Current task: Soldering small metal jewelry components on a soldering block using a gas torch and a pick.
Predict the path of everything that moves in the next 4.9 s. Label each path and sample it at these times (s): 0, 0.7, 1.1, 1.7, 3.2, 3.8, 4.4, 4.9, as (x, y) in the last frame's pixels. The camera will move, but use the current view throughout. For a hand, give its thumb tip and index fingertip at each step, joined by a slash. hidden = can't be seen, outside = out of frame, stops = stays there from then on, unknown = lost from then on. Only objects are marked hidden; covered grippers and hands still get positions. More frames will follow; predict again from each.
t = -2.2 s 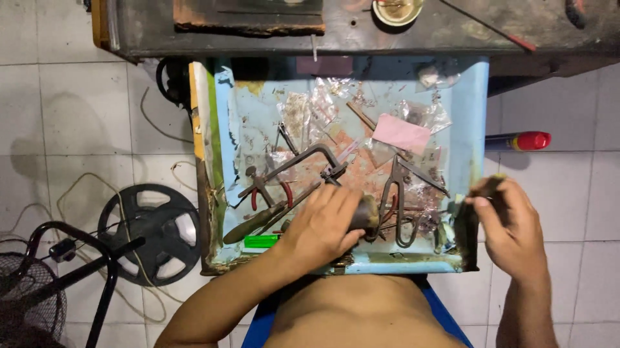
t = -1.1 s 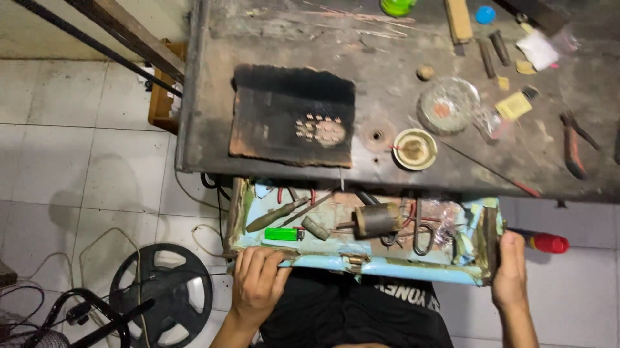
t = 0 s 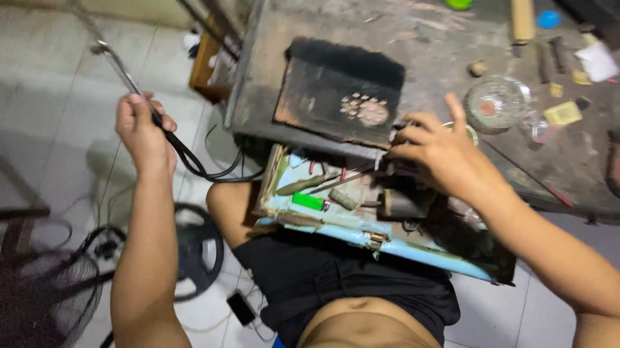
gas torch: (128, 82) (212, 177) (214, 229) (374, 208) (347, 205) (309, 186) stops
green lighter: (309, 201) (309, 201) (309, 201) (315, 198) (313, 207) (314, 185) stops
wooden-handled soldering pick: hidden (408, 146) (408, 146) (408, 146) (408, 146) (408, 146) (409, 144) (426, 162)
left hand: (137, 96)/(152, 98) (258, 229)/(264, 222) (267, 255)/(271, 247) (320, 211)/(315, 197) (329, 224)/(327, 201) (312, 220)/(306, 204) (313, 215)/(313, 205) (314, 215)/(310, 207)
right hand: (419, 158)/(397, 154) (283, 262)/(282, 217) (279, 272)/(285, 270) (368, 253)/(359, 243) (334, 252)/(351, 208) (351, 239)/(357, 219) (391, 178)/(399, 152) (430, 185)/(445, 172)

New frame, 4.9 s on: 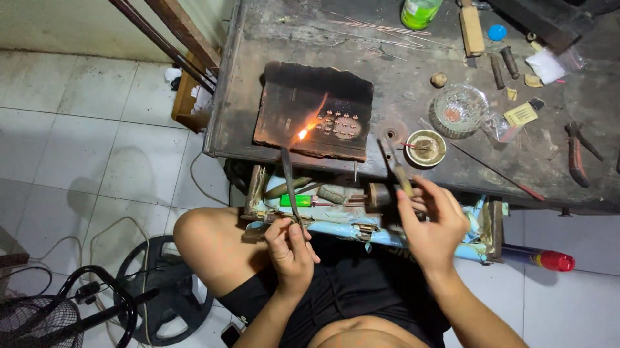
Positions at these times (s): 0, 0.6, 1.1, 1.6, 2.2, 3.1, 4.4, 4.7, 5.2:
wooden-handled soldering pick: (397, 169) (353, 138) (357, 137) stops
right hand: (403, 191)/(416, 177) (368, 144)/(369, 138) (373, 145)/(373, 141) stops

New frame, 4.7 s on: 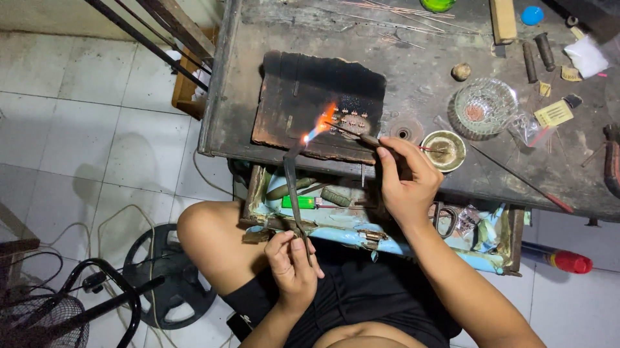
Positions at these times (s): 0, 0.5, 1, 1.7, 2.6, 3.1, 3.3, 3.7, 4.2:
left hand: (298, 246)/(294, 237) (299, 244)/(295, 236) (299, 244)/(294, 236) (300, 241)/(295, 232) stops

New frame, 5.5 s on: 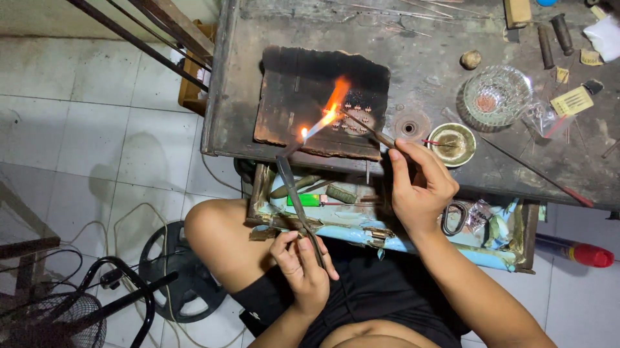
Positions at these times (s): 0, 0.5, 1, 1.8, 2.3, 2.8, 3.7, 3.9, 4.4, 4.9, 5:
gas torch: (297, 206) (304, 212) (305, 211) (308, 212) (301, 222) (305, 214) (307, 209) (309, 205) (309, 201) stops
left hand: (304, 243)/(302, 235) (310, 251)/(307, 244) (310, 251)/(307, 244) (312, 253)/(308, 245) (309, 267)/(303, 258) (312, 255)/(306, 249) (312, 250)/(308, 242) (313, 249)/(310, 240) (313, 240)/(308, 233) stops

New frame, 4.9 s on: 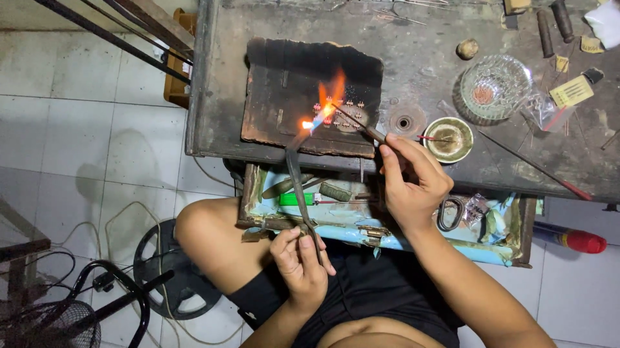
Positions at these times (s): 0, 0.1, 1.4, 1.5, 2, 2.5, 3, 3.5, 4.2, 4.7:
gas torch: (300, 199) (298, 201) (304, 192) (304, 192) (303, 189) (302, 193) (302, 192) (302, 186) stops
left hand: (306, 242)/(301, 234) (305, 243)/(300, 236) (307, 231)/(303, 223) (307, 231)/(303, 221) (308, 229)/(304, 221) (306, 232)/(302, 225) (306, 232)/(300, 224) (306, 226)/(303, 218) stops

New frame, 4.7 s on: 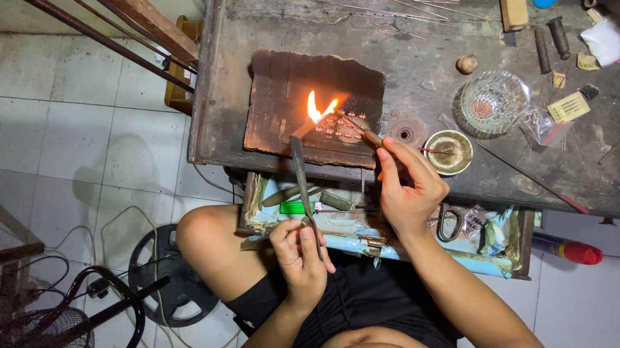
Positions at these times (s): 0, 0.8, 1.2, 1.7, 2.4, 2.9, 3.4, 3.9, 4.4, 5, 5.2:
gas torch: (303, 192) (315, 221) (306, 233) (305, 228) (303, 224) (303, 227) (306, 227) (305, 222) (305, 219) (308, 216) (309, 215)
wooden-handled soldering pick: (368, 134) (388, 143) (395, 151) (393, 158) (383, 154) stops
left hand: (306, 235)/(302, 227) (322, 270)/(316, 262) (315, 277)/(311, 267) (313, 272)/(310, 261) (310, 269)/(307, 260) (310, 270)/(305, 262) (313, 272)/(307, 263) (311, 266)/(305, 257) (310, 262)/(305, 252) stops
right hand: (386, 148)/(386, 143) (408, 161)/(412, 154) (417, 168)/(421, 162) (412, 174)/(417, 170) (403, 169)/(406, 163) stops

